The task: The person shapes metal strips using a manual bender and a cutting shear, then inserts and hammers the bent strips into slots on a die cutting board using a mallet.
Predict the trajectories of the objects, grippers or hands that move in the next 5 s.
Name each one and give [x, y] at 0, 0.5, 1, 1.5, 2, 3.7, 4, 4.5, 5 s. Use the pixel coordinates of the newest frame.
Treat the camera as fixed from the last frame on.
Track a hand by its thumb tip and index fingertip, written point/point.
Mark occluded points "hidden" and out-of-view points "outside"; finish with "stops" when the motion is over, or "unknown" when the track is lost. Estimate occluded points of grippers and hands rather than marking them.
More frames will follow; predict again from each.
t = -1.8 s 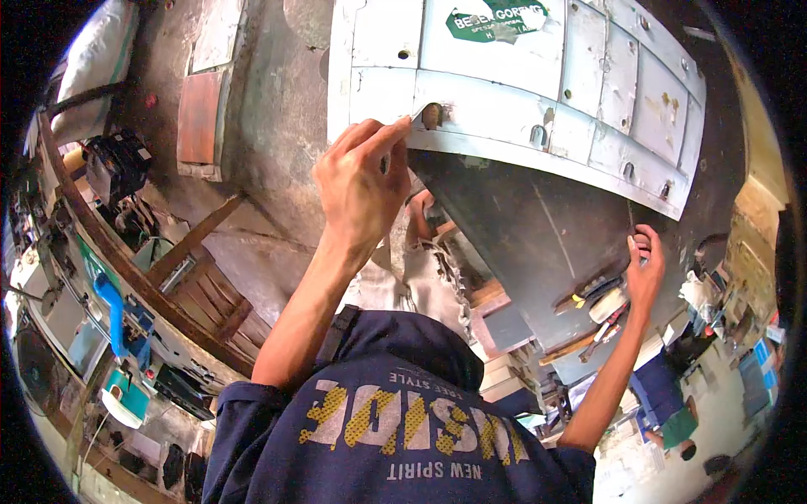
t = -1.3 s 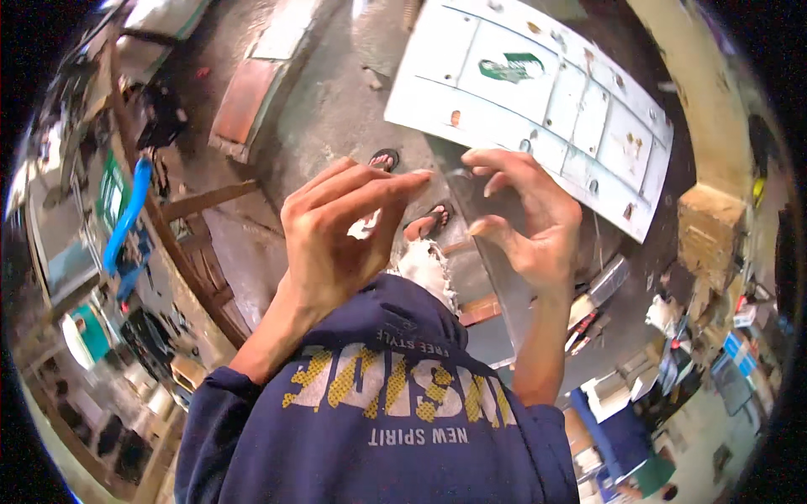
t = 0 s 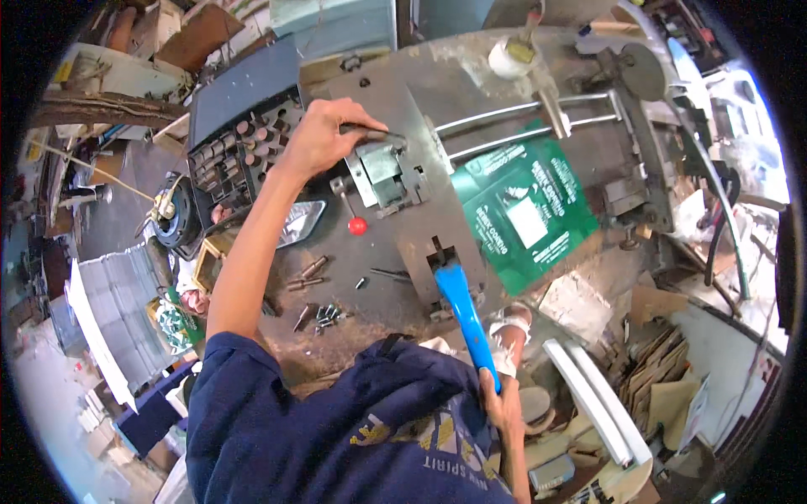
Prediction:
left hand: [364, 132]/[381, 121] [366, 141]/[383, 131] [363, 141]/[380, 131] [363, 138]/[379, 131] [362, 140]/[377, 130] [437, 124]/[444, 114] [437, 121]/[441, 111] [424, 110]/[410, 106] [409, 100]/[393, 98]
right hand: [484, 371]/[490, 365] [483, 384]/[491, 384] [482, 382]/[490, 379] [483, 381]/[491, 378] [484, 380]/[489, 374] [482, 378]/[492, 371] [482, 380]/[497, 371] [482, 377]/[490, 380] [483, 378]/[496, 369]

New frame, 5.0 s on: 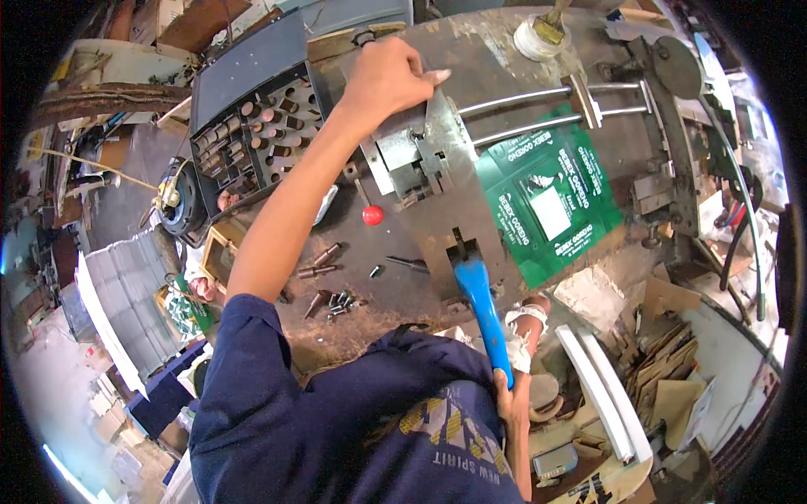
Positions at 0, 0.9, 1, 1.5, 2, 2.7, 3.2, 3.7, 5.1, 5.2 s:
hook-shaped bent metal strip: hidden [410, 114] [409, 114] [505, 206] [606, 348] [507, 497] hidden hidden [459, 478] [458, 479]
straight metal strip: hidden hidden hidden hidden hidden hidden outside outside [391, 495] [391, 496]
blue bender lever: [485, 316] [487, 320] [488, 320] [484, 324] [513, 395] stops
left hand: [431, 80]/[412, 78] [384, 99]/[404, 96] [380, 101]/[397, 99] [372, 130]/[387, 117] [584, 354]/[606, 347] [496, 496]/[501, 491] [498, 500]/[504, 497] [498, 500]/[506, 498] [446, 476]/[456, 479] [445, 477]/[455, 479]
right hand: [496, 372]/[509, 362] [495, 375]/[506, 367] [496, 373]/[506, 366] [494, 373]/[504, 380] outside outside outside outside [385, 499]/[388, 499] [385, 499]/[388, 500]

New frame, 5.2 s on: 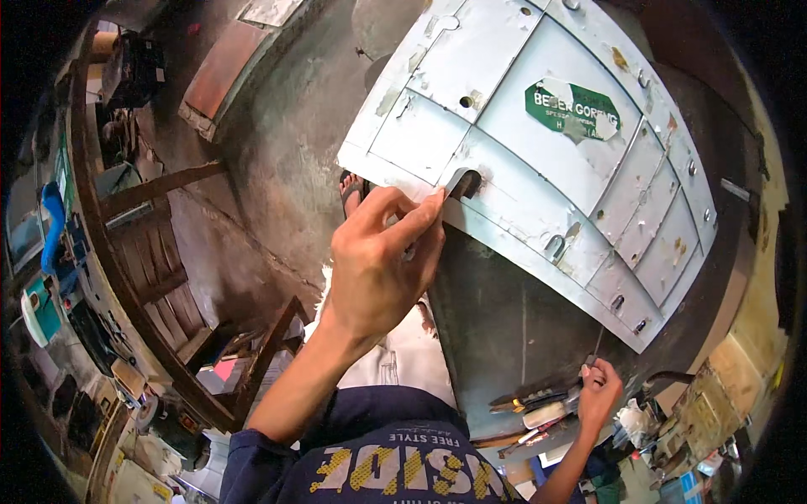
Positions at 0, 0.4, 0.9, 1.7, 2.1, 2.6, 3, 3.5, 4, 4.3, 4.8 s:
hook-shaped bent metal strip: [460, 180] [461, 181] [465, 183] [457, 194] [456, 185] [454, 172] [452, 161] hidden hidden hidden hidden
straight metal strip: [598, 344] [568, 378] [537, 182] hidden hidden hidden hidden hidden hidden hidden hidden
left hand: [433, 231]/[443, 195] [435, 229]/[441, 195] [450, 236]/[449, 199] [454, 243]/[449, 204] [453, 245]/[447, 203] [454, 253]/[451, 230] [426, 201]/[421, 175] unknown
right hand: [586, 368]/[594, 361] [568, 373]/[575, 359] [541, 203]/[539, 162] [454, 142]/[446, 131] [431, 152]/[424, 137] [391, 191]/[397, 170] [617, 196]/[628, 190] unknown

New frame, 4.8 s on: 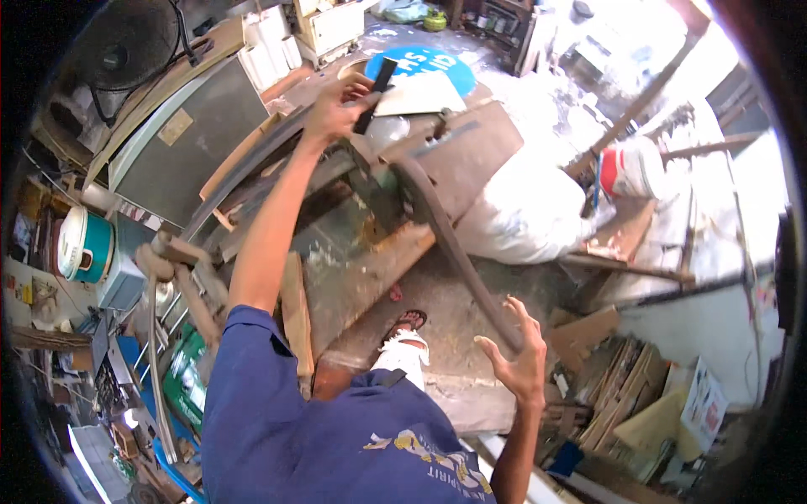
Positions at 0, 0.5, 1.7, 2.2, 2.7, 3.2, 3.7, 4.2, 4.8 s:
hook-shaped bent metal strip: [376, 93] [392, 138] hidden [347, 159] [349, 165] [348, 165] [349, 170] [350, 169] hidden
long brown shear lever: [454, 252] [447, 238] [426, 156] [415, 152] [424, 156] [429, 164] [436, 177] [471, 254] [438, 246]
left hand: [379, 99]/[376, 92] [380, 145]/[381, 144] [320, 187]/[318, 146] [329, 172]/[340, 164] [332, 176]/[341, 169] [329, 179]/[342, 167] [327, 185]/[342, 169] [328, 183]/[342, 168] [315, 184]/[318, 178]
right hand: [478, 347]/[509, 305] [485, 308]/[500, 338] [498, 205]/[566, 235] [486, 187]/[554, 201] [488, 189]/[553, 211] [492, 194]/[549, 218] [500, 206]/[549, 236] [545, 330]/[561, 324] [450, 217]/[454, 208]

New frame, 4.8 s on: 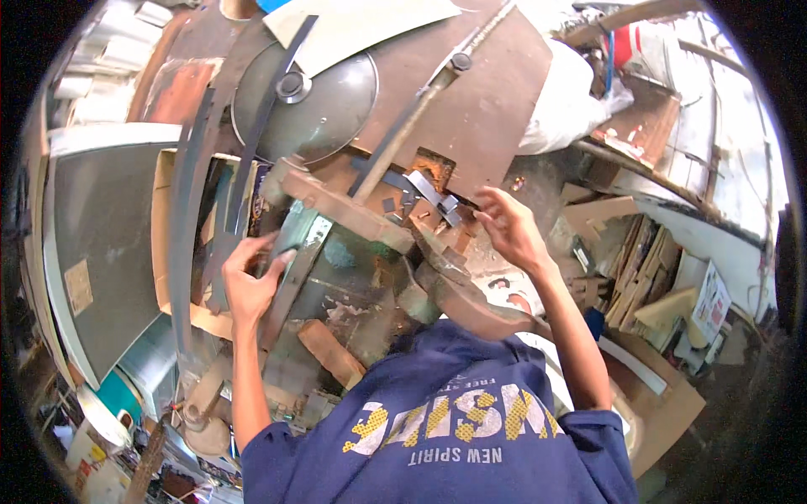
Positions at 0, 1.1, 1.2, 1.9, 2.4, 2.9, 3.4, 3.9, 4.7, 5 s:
hook-shaped bent metal strip: hidden [628, 427] [613, 447] outside outside outside outside outside outside outside
left hand: [282, 252]/[279, 238] [608, 421]/[630, 416] [599, 440]/[617, 436] outside outside outside outside/[305, 495] outside outside outside
right hand: [481, 215]/[482, 196] [617, 432]/[658, 435] [606, 454]/[634, 453] outside outside outside outside outside outside outside

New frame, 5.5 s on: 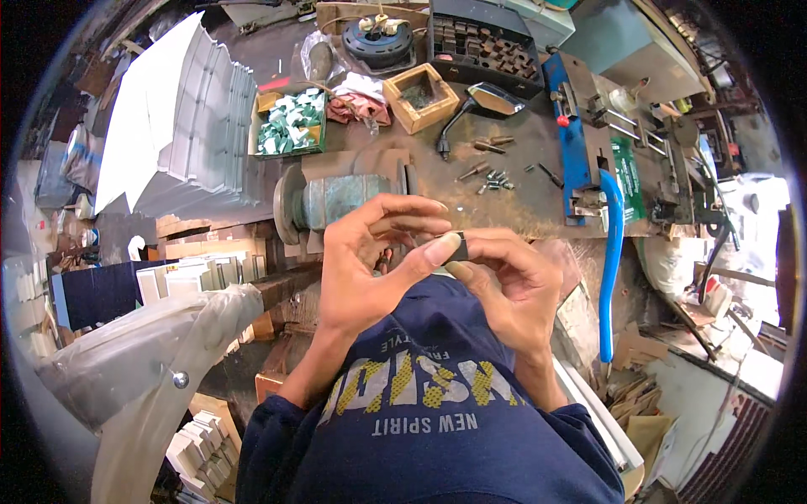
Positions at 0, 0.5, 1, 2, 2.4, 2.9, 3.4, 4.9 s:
hook-shaped bent metal strip: [456, 246] [451, 237] [430, 229] [421, 238] [458, 250] [598, 241] [606, 97] [581, 105]
blue bender lever: [613, 261] [613, 261] [613, 261] [613, 261] [613, 261] [613, 261] [588, 222] [573, 252]
left hand: [445, 244]/[432, 206] [336, 236]/[370, 257] [333, 210]/[361, 232] [338, 212]/[360, 228] [416, 257]/[429, 262] [592, 250]/[595, 234] [604, 103]/[611, 92] [575, 100]/[588, 105]
right hand: [456, 268]/[456, 248] [461, 248]/[461, 235] [444, 239]/[438, 227] [433, 250]/[430, 233] [468, 261]/[465, 257] [603, 259]/[615, 244] [601, 260]/[585, 280] [595, 284]/[584, 300]

